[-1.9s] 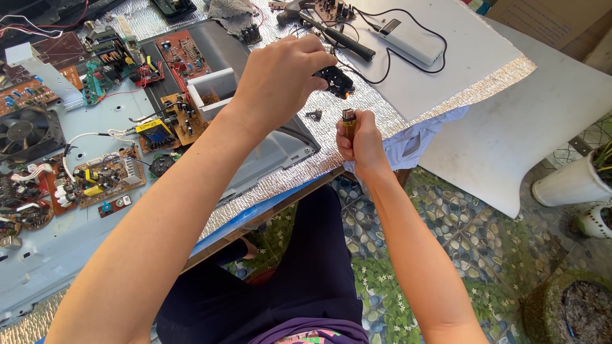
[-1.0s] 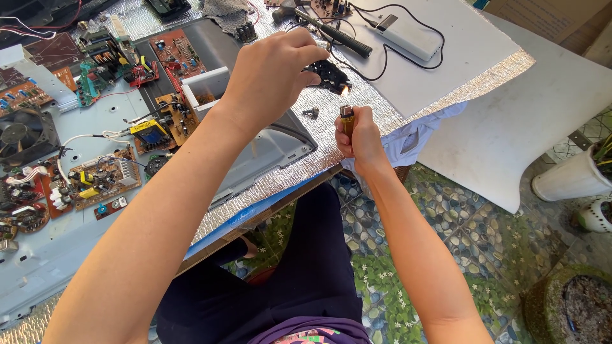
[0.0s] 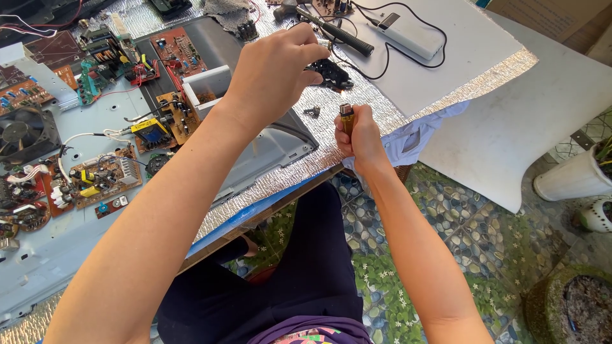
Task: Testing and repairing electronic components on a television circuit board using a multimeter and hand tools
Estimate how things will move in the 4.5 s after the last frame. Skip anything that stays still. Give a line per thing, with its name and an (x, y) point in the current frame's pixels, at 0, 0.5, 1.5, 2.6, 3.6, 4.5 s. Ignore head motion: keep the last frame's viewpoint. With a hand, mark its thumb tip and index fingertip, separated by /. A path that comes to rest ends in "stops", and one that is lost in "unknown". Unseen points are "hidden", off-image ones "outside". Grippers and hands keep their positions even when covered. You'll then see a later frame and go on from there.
yellow lighter: (347, 119) (347, 120) (349, 120) (348, 120) (348, 120) (364, 121)
right hand: (357, 106)/(340, 124) (357, 107)/(339, 125) (359, 106)/(342, 124) (359, 106)/(343, 126) (357, 107)/(342, 127) (377, 106)/(356, 125)

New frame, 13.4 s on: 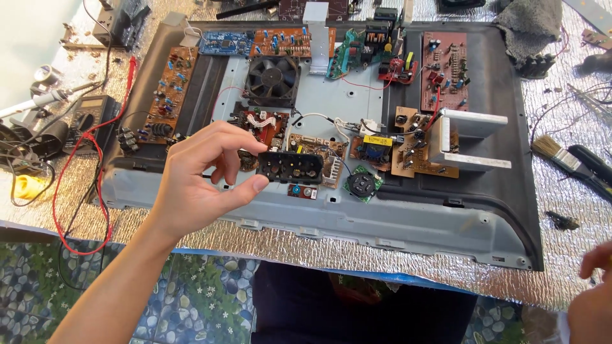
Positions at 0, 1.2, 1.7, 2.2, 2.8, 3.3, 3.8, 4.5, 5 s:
black plastic connector housing: (291, 167) (280, 143) (283, 142) (283, 142) (284, 151) (283, 153) (284, 154) (279, 152) (441, 117)
yellow lighter: hidden (345, 165) (340, 168) (339, 172) (339, 170) (334, 174) (331, 170) (349, 174) outside
left hand: (262, 182)/(261, 154) (260, 157)/(256, 136) (263, 155)/(257, 136) (265, 155)/(259, 136) (267, 166)/(262, 144) (270, 171)/(263, 147) (272, 172)/(261, 150) (264, 172)/(253, 149) (396, 138)/(397, 106)
right hand: (609, 248)/(569, 261) (338, 173)/(344, 157) (334, 175)/(339, 162) (333, 178)/(339, 166) (334, 178)/(341, 165) (327, 174)/(337, 165) (324, 167)/(335, 163) (340, 171)/(350, 164) (594, 195)/outside

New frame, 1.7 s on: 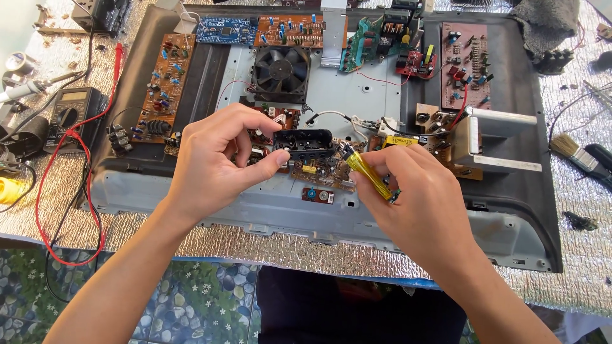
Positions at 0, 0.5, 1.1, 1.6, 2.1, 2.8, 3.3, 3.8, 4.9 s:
black plastic connector housing: (303, 144) (303, 143) (303, 153) (303, 155) (303, 157) (299, 155) (502, 124) outside (594, 89)
yellow lighter: (366, 172) (364, 176) (363, 174) (357, 178) (354, 174) (377, 179) outside outside outside
left hand: (280, 159)/(275, 137) (283, 158)/(276, 137) (284, 169)/(279, 145) (288, 175)/(281, 149) (289, 176)/(278, 152) (281, 176)/(270, 152) (446, 145)/(452, 110) outside (538, 114)/(544, 78)
right hand: (360, 179)/(365, 166) (357, 183)/(364, 170) (357, 183)/(365, 168) (349, 178)/(361, 168) (345, 170)/(358, 165) (367, 176)/(378, 168) outside outside outside

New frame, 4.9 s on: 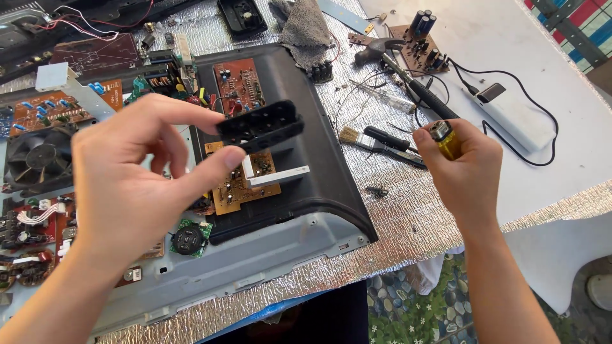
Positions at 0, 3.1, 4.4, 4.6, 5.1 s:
black plastic connector housing: (260, 127) (225, 274) (450, 136) stops
yellow lighter: (447, 141) hidden (438, 168) stops
left hand: (233, 157)/(213, 131) (199, 286)/(192, 270) (425, 131)/(444, 117) (428, 133)/(452, 117) (424, 130)/(440, 120)
right hand: (417, 132)/(423, 137) (455, 188)/(437, 195) (451, 158)/(431, 175) stops

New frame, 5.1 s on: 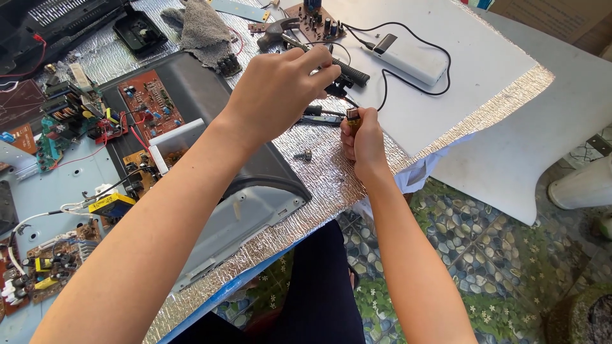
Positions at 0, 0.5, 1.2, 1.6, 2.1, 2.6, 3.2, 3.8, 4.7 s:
black plastic connector housing: (338, 86) (338, 88) (334, 90) (335, 91) (335, 91) (329, 94) (327, 98) (325, 97) (332, 94)
left hand: (318, 86)/(323, 73) (320, 87)/(325, 76) (315, 88)/(323, 77) (313, 93)/(322, 79) (316, 91)/(321, 79) (309, 93)/(315, 82) (309, 93)/(313, 84) (307, 94)/(313, 82) (312, 89)/(317, 80)

